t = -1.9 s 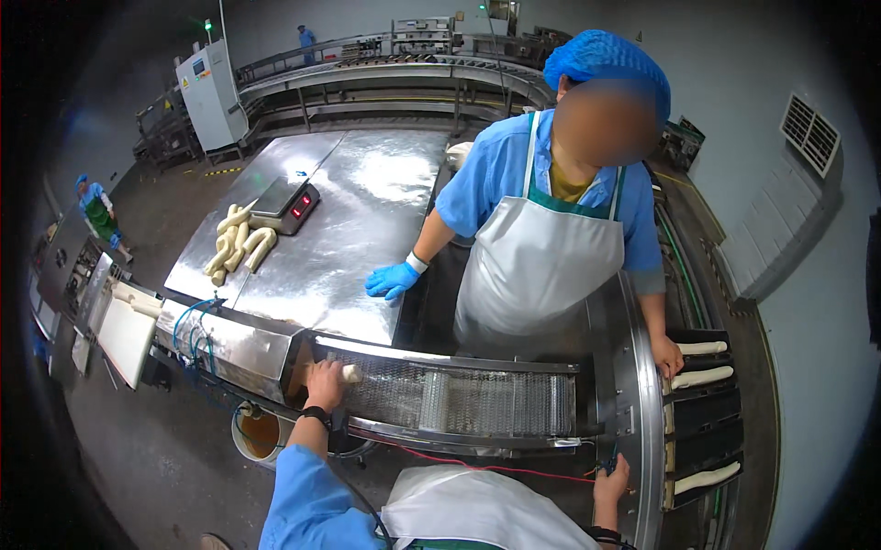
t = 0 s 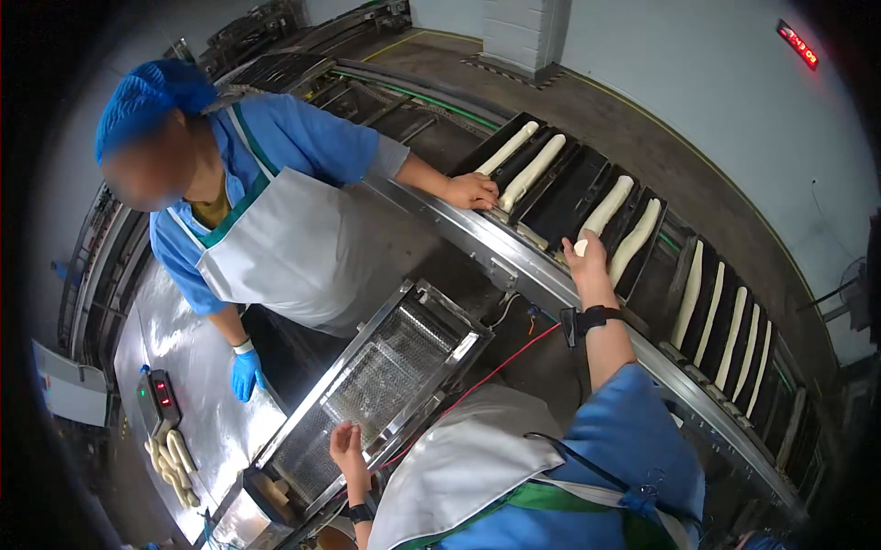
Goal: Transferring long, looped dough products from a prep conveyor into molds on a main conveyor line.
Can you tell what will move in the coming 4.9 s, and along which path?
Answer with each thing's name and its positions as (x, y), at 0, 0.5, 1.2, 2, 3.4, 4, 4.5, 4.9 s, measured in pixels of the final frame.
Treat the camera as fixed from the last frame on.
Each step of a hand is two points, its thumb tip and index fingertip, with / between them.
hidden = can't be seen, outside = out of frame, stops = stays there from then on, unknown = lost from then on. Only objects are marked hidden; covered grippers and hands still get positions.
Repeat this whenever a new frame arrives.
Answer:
long dough log: (604, 212) (659, 220) (596, 254) (596, 254) (596, 254) hidden hidden hidden
long dough log: hidden hidden hidden hidden (312, 503) (310, 528) (340, 510) (350, 503)
left hand: (356, 426)/(352, 423) (360, 460)/(351, 455) (373, 493)/(352, 504) (371, 490)/(349, 500) (318, 484)/(316, 483) (373, 481)/(358, 472) (365, 500)/(341, 492) (386, 489)/(364, 477)
right hand: (587, 227)/(591, 225) (595, 253)/(601, 250) (583, 356)/(578, 335) (572, 357)/(564, 343) (580, 362)/(572, 352) (543, 359)/(532, 351) (563, 359)/(554, 351) (561, 353)/(552, 346)

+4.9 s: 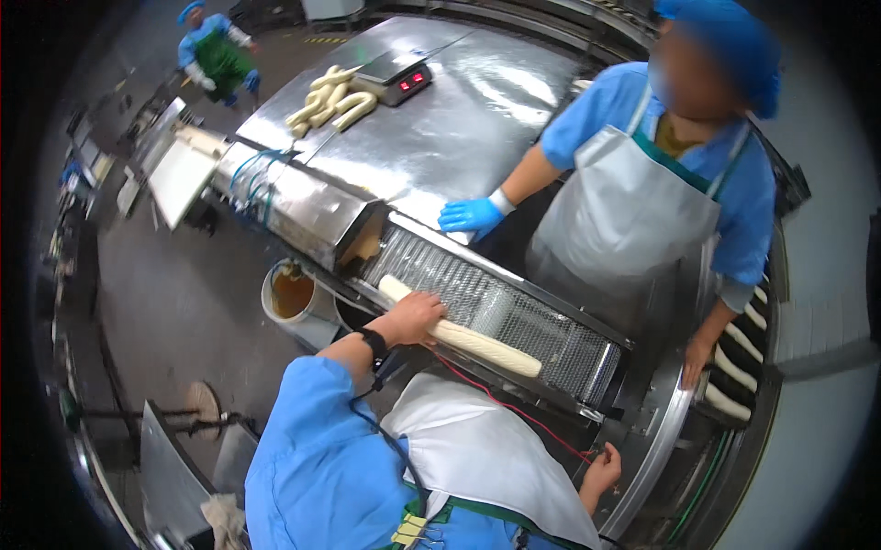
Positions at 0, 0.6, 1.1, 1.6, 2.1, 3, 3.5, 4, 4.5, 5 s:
long dough log: (461, 334) (590, 312) (703, 419) (705, 497) (689, 485) (728, 419) stops
long dough log: hidden hidden hidden hidden hidden (403, 253) (417, 272) (736, 396) (782, 447) (739, 452)
left hand: (432, 342)/(438, 316) (535, 314)/(528, 303) (614, 376)/(625, 364) (502, 293)/(505, 284) (466, 314)/(465, 304) (395, 270)/(402, 246) (432, 308)/(431, 292) (627, 410)/(634, 390) (552, 341)/(559, 331) (518, 325)/(523, 318)
right hand: (603, 455)/(607, 446) (625, 395)/(624, 390) (707, 413)/(709, 400) (678, 490)/(675, 490) (646, 476)/(652, 474) (587, 473)/(598, 463) (583, 447)/(591, 439) (576, 375)/(579, 357) (733, 438)/(762, 435) (705, 436)/(700, 437)

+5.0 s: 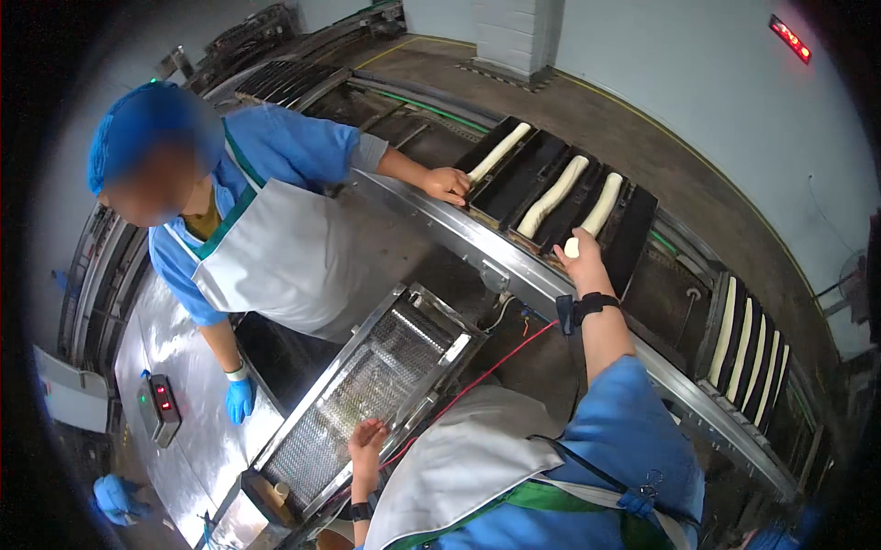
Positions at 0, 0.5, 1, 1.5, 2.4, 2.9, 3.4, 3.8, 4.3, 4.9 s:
long dough log: (597, 214) (589, 241) (589, 302) stops
long dough log: hidden hidden hidden hidden hidden (318, 504) (316, 512) (368, 418) (547, 177) (533, 176)
left hand: (383, 430)/(379, 422) (380, 466)/(374, 460) (371, 494)/(346, 506) (342, 501)/(315, 511) (324, 498)/(304, 490) (336, 503)/(314, 491) (346, 482)/(336, 480) (453, 389)/(437, 369) (417, 421)/(409, 402) (390, 488)/(379, 480)
right hand: (576, 230)/(577, 232) (556, 265)/(578, 248) (575, 350)/(579, 327) (574, 368)/(573, 342) (576, 376)/(571, 356) (570, 376)/(562, 361) (553, 367)/(547, 358) (414, 408)/(403, 384) (526, 181)/(545, 167) (499, 188)/(521, 169)

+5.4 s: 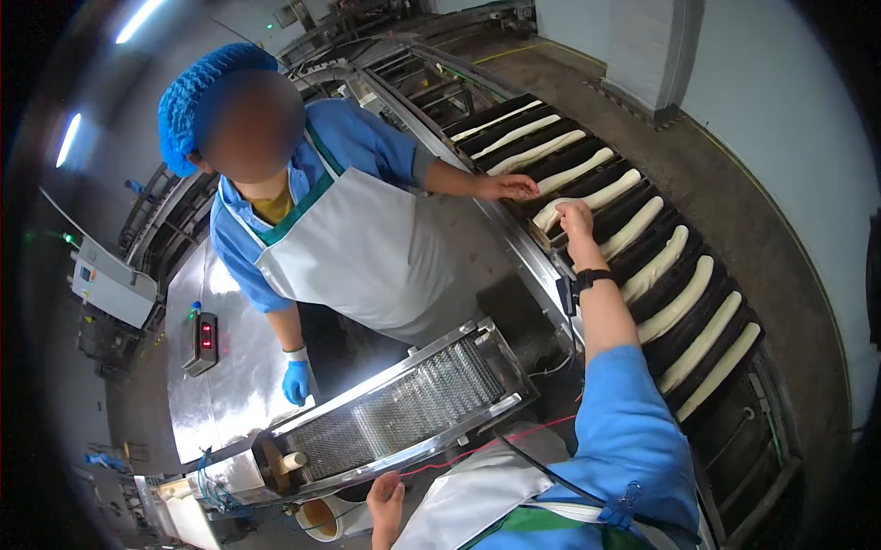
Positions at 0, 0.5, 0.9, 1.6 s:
long dough log: (589, 201) (543, 188) stops
left hand: (402, 485)/(396, 476) (383, 472)/(365, 457) (377, 479)/(356, 467) (355, 482)/(330, 480)
right hand: (556, 207)/(563, 208) (598, 335)/(616, 305) (609, 373)/(638, 350) (575, 416)/(585, 393)

